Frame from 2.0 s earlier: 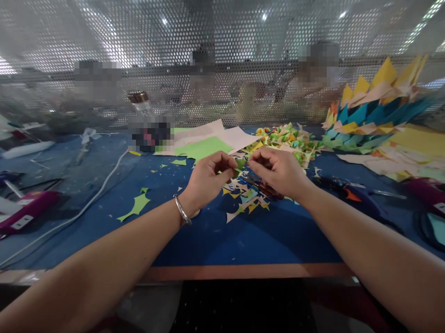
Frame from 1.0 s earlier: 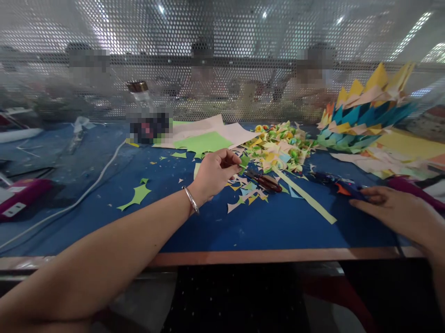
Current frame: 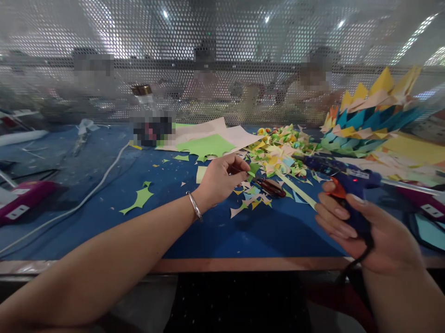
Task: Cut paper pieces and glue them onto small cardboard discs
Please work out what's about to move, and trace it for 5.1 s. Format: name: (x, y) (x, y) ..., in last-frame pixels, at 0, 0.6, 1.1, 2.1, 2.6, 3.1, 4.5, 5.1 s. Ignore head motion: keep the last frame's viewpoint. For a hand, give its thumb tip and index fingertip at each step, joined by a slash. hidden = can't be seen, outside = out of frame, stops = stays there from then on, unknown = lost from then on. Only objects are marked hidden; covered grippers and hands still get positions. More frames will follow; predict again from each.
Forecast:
blue hot glue gun: (346, 180) (314, 197) (314, 200) (313, 200) (316, 198) (348, 189) (335, 189) (335, 189)
small green paper piece: (254, 168) (257, 174) (259, 177) (260, 175) (259, 172) (254, 170) (248, 172) (248, 172)
left hand: (249, 176)/(247, 174) (249, 180)/(250, 179) (251, 183)/(253, 182) (251, 182)/(252, 181) (252, 179)/(252, 177) (253, 175)/(245, 167) (248, 174)/(245, 166) (248, 170)/(242, 169)
right hand: (342, 192)/(329, 196) (294, 206)/(296, 226) (289, 209)/(296, 227) (288, 212)/(300, 233) (291, 209)/(307, 235) (336, 191)/(337, 206) (252, 174)/(254, 178) (249, 177)/(251, 180)

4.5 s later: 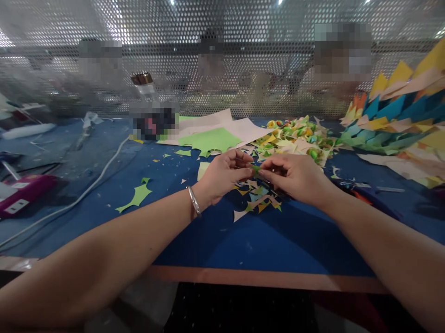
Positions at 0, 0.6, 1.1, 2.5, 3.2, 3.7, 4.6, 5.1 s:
left hand: (255, 173)/(251, 164) (255, 168)/(247, 167) (256, 177)/(254, 168) (255, 166)/(251, 166) (257, 161)/(251, 165) (255, 161)/(256, 163) (260, 164)/(258, 166) (265, 176)/(258, 162)

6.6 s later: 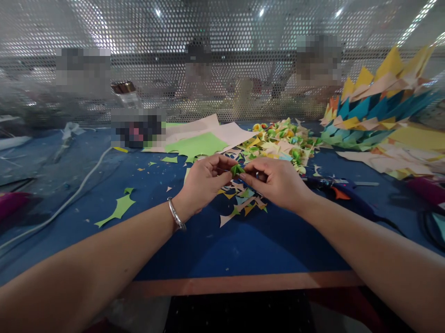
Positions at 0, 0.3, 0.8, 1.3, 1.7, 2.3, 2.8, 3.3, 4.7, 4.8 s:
small green paper piece: (236, 170) (235, 169) (234, 168) (233, 160) (231, 162) (223, 153) (225, 156) (236, 168) (237, 173) (237, 174)
left hand: (236, 175)/(237, 167) (234, 175)/(236, 167) (230, 174)/(235, 166) (231, 166)/(222, 154) (226, 166)/(221, 159) (217, 157)/(211, 148) (219, 161)/(215, 152) (230, 169)/(226, 163) (233, 174)/(232, 172) (233, 174)/(230, 172)
right hand: (241, 176)/(247, 182) (240, 176)/(245, 180) (241, 175)/(245, 179) (247, 168)/(248, 173) (250, 165)/(253, 171) (257, 158)/(259, 165) (268, 145)/(268, 153) (261, 154)/(265, 160) (261, 167)/(266, 172) (270, 162)/(277, 167)

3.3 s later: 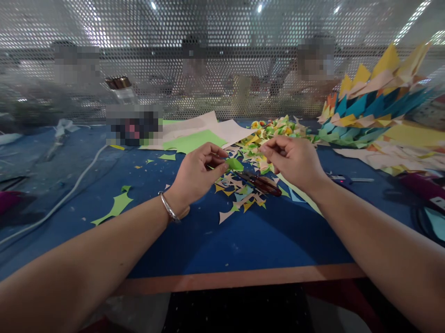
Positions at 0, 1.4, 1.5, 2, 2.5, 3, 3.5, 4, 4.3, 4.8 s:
blue hot glue gun: (341, 185) (341, 185) (341, 185) (341, 185) (382, 190) (374, 192) (328, 189) (307, 194) (303, 196) (303, 195)
small green paper piece: (235, 165) (237, 170) (236, 170) (240, 169) (237, 171) (242, 174) (243, 180) (245, 187) stops
left hand: (229, 166)/(225, 159) (232, 171)/(231, 169) (232, 171)/(229, 168) (233, 170)/(230, 170) (232, 170)/(229, 169) (236, 173)/(233, 171) (239, 178)/(239, 177) (240, 183)/(243, 183) stops
right hand: (260, 150)/(263, 157) (259, 164)/(265, 169) (269, 159)/(276, 164) (338, 195)/(349, 189) (372, 187)/(375, 191) (367, 193)/(351, 189) (307, 202)/(328, 228) (291, 207)/(326, 234) (290, 207)/(333, 231) (290, 206)/(334, 229)

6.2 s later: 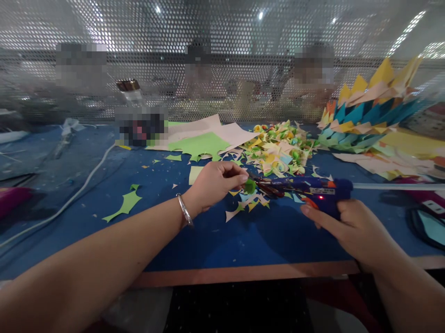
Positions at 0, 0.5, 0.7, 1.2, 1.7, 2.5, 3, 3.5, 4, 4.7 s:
blue hot glue gun: (321, 193) (355, 181) (352, 185) (338, 188) (338, 188) stops
small green paper piece: (250, 186) (245, 182) (243, 183) (235, 189) stops
dark red thread snips: (268, 190) (268, 190) (268, 190) (268, 190) (268, 190) (261, 177) (267, 157) (261, 163) stops
pale yellow paper square: (195, 175) (195, 175) (195, 175) (197, 175) (198, 176) (208, 158) (232, 160) (235, 161) stops
left hand: (248, 180)/(247, 180) (241, 180)/(239, 181) (237, 180)/(235, 181) (225, 162)/(220, 167) (204, 176)/(202, 169) (211, 153)/(203, 152) (234, 162)/(233, 158) (237, 161)/(238, 162) (241, 161)/(240, 163) (241, 162)/(241, 161)
right hand: (300, 207)/(328, 231) (333, 188)/(353, 214) (338, 186)/(360, 209) (340, 189)/(356, 199) (271, 188)/(285, 193) (264, 181)/(268, 184) (261, 164)/(267, 161) (255, 166)/(259, 170) (254, 167)/(259, 172) (255, 167)/(261, 173)

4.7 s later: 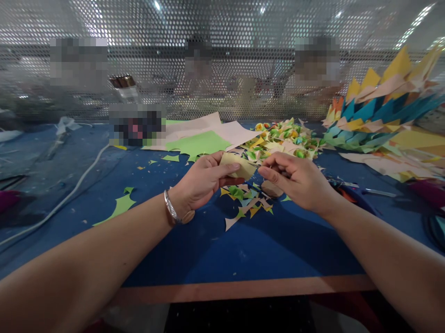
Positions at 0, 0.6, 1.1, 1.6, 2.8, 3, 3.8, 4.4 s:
pale yellow paper square: (238, 166) (238, 167) (239, 170) (240, 173) (244, 175) (245, 176) (246, 180) (250, 181)
left hand: (242, 165)/(243, 164) (246, 166)/(241, 167) (249, 171)/(243, 170) (251, 173)/(244, 172) (255, 176)/(255, 179) stops

